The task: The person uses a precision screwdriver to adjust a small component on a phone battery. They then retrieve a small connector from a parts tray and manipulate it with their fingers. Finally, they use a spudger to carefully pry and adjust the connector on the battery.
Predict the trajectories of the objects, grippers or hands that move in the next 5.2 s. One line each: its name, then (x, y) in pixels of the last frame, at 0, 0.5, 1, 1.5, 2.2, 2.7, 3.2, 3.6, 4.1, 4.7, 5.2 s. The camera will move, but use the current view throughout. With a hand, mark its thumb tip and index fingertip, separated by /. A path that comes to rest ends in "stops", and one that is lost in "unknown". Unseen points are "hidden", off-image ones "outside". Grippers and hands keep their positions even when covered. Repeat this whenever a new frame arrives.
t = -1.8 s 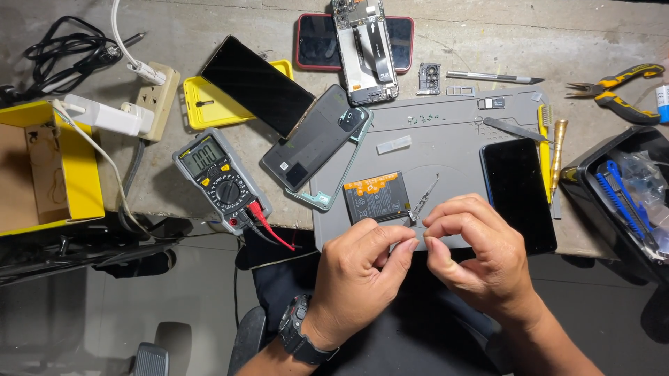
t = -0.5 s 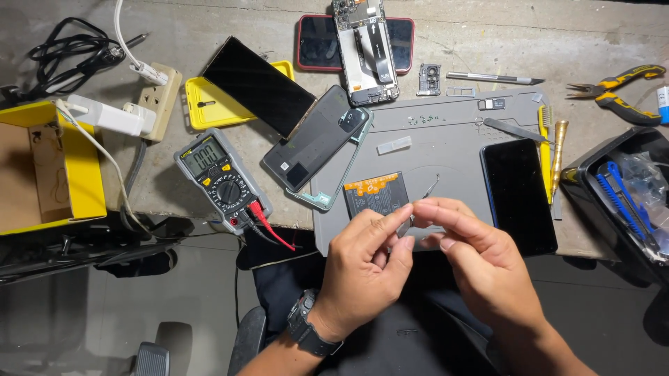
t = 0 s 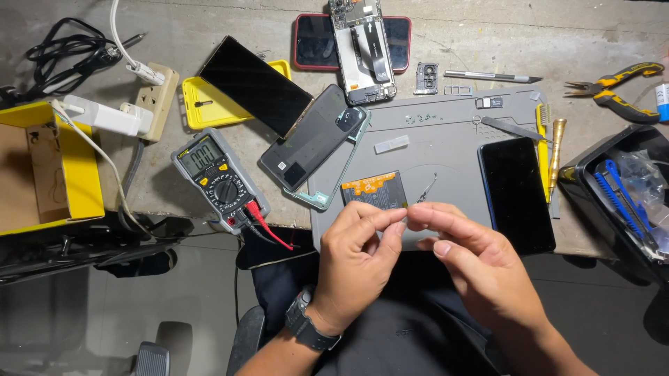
thin strand of jumper wire: (406, 216) (412, 229) (419, 234) (416, 231) (420, 241) (419, 239) (422, 238) (426, 243) (412, 239) (427, 244) (418, 242)
left hand: (399, 224)/(406, 211) (410, 238)/(417, 236) (415, 252)/(420, 234) (411, 234)/(411, 242) (413, 238)/(412, 246) (410, 231)/(409, 248) (415, 238)/(415, 244) (419, 243)/(415, 249) (406, 237)/(403, 248) (420, 244)/(417, 250) (411, 242)/(410, 248)
right hand: (435, 247)/(411, 215) (418, 253)/(416, 224) (425, 235)/(423, 234) (426, 239)/(424, 233) (422, 242)/(427, 241) (427, 241)/(425, 242) (429, 238)/(431, 242) (437, 231)/(440, 255) (420, 257)/(425, 230) (437, 231)/(444, 260) (424, 247)/(425, 236)

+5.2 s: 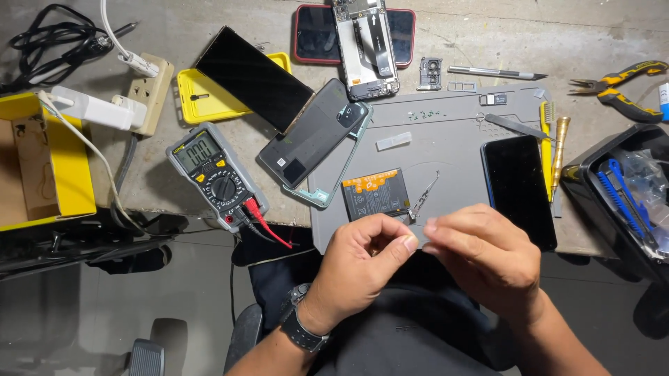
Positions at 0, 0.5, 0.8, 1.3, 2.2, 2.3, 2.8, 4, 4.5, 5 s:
thin strand of jumper wire: (420, 240) (423, 239) (418, 239) (423, 242) (432, 242) (433, 241) (422, 239) (437, 243) (438, 236) (441, 238)
left hand: (413, 239)/(412, 246) (416, 240)/(420, 239) (403, 224)/(421, 243) (417, 233)/(414, 249) (425, 241)/(423, 242) (421, 239)/(418, 245) (417, 238)/(413, 246) (431, 245)/(425, 253) (434, 238)/(432, 240) (436, 239)/(436, 247)
right hand: (426, 245)/(428, 234) (428, 237)/(426, 244) (427, 244)/(425, 241) (427, 243)/(428, 240) (441, 231)/(445, 263) (449, 228)/(450, 270) (429, 242)/(429, 236) (440, 228)/(452, 258) (441, 244)/(438, 226) (447, 235)/(445, 239)

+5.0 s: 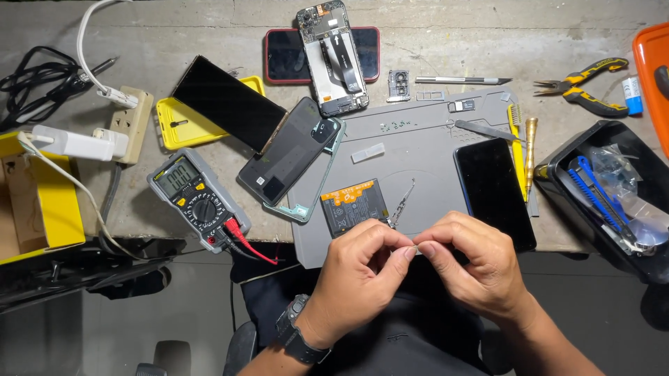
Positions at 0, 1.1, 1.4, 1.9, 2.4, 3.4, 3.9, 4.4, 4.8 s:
silver precision craft knife: (463, 80) (463, 80) (463, 80) (463, 80) (465, 81) (510, 211) (407, 219) (417, 235) (472, 223)
thin strand of jumper wire: (416, 247) (404, 250) (401, 234) hidden hidden hidden hidden hidden hidden
left hand: (411, 248)/(411, 255) (399, 251)/(396, 257) (399, 255)/(396, 223) (382, 242)/(387, 248) (378, 239)/(386, 242) (368, 236)/(375, 245) (367, 229)/(374, 232) (370, 226)/(379, 225) (386, 250)/(391, 253)
right hand: (421, 243)/(421, 246) (412, 238)/(425, 261) (415, 227)/(415, 247) (429, 214)/(416, 199) (488, 88)/(476, 77) (493, 217)/(490, 207) (417, 224)/(397, 205) (440, 234)/(414, 228) (459, 232)/(441, 220)

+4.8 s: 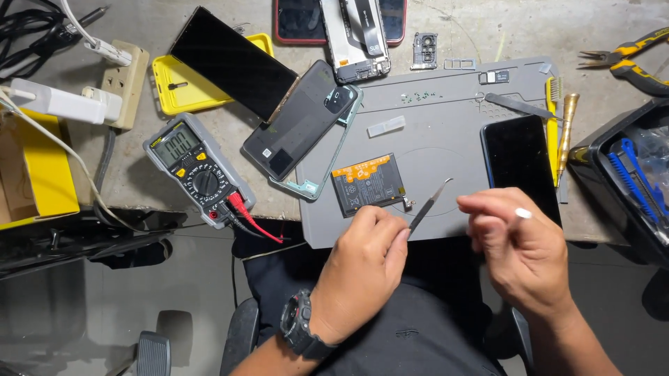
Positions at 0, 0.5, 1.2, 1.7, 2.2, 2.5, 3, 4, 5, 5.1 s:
silver precision craft knife: (502, 208) (536, 236) (485, 214) (498, 208) (489, 211) (486, 213) (487, 211) (484, 207) (488, 258) (475, 265)
left hand: (401, 233)/(406, 236) (404, 230)/(412, 220) (428, 259)/(421, 188) (411, 239)/(415, 224) (415, 243)/(416, 237) (416, 245)/(415, 244) (413, 242)/(415, 233) (413, 241)/(409, 239) (404, 230)/(402, 238) (401, 231)/(400, 238)
right hand: (485, 218)/(463, 203) (520, 229)/(500, 212) (448, 229)/(442, 197) (459, 222)/(456, 196) (452, 232)/(444, 201) (445, 239)/(442, 208) (446, 227)/(445, 217) (443, 223)/(444, 212) (466, 259)/(472, 235) (454, 261)/(457, 244)

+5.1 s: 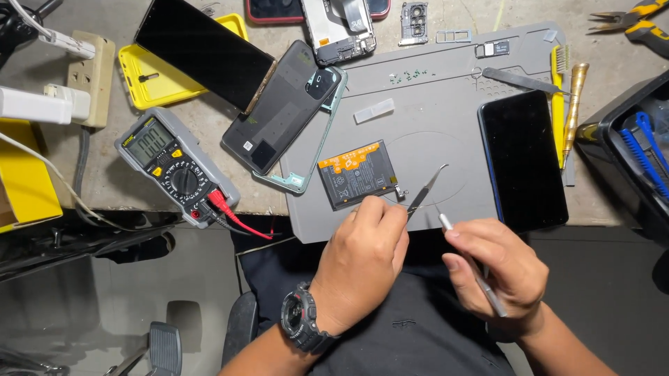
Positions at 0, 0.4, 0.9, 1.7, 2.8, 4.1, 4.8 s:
silver precision craft knife: (470, 261) (451, 262) (451, 270) (449, 271) (443, 268) (514, 172) (463, 131)
left hand: (395, 223)/(393, 232) (397, 228)/(394, 231) (398, 226)/(395, 230) (398, 229)/(396, 229) (399, 227)/(394, 232) (435, 103)/(475, 79) (384, 225)/(395, 217)
right hand: (450, 254)/(453, 237) (436, 251)/(437, 245) (434, 261)/(437, 253) (432, 255)/(430, 251) (430, 254)/(429, 251) (496, 188)/(501, 165) (454, 177)/(456, 161)

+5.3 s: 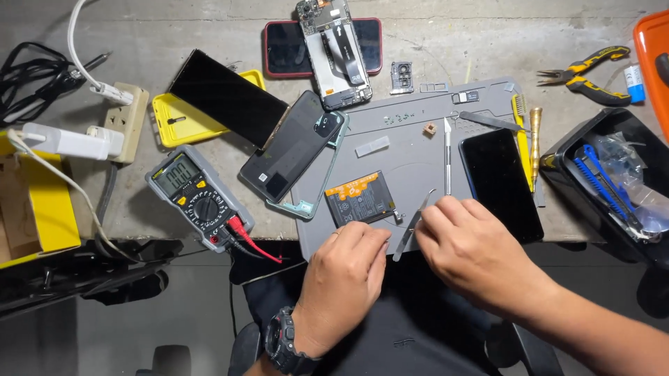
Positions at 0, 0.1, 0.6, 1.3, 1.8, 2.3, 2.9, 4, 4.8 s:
thin strand of jumper wire: hidden hidden hidden (388, 227) (358, 222) (353, 225) (350, 231) (371, 239) (366, 236)
left hand: (382, 244)/(388, 239) (380, 243)/(386, 241) (403, 234)/(401, 240) (379, 227)/(377, 239) (339, 218)/(349, 234) (342, 222)/(349, 241) (333, 221)/(349, 270) (361, 237)/(359, 240) (360, 234)/(361, 245)
right hand: (422, 231)/(436, 245) (420, 232)/(431, 239) (424, 233)/(431, 238) (391, 232)/(394, 231) (370, 240)/(380, 211) (363, 234)/(362, 223) (365, 245)/(362, 241) (381, 235)/(383, 250) (373, 237)/(373, 236)

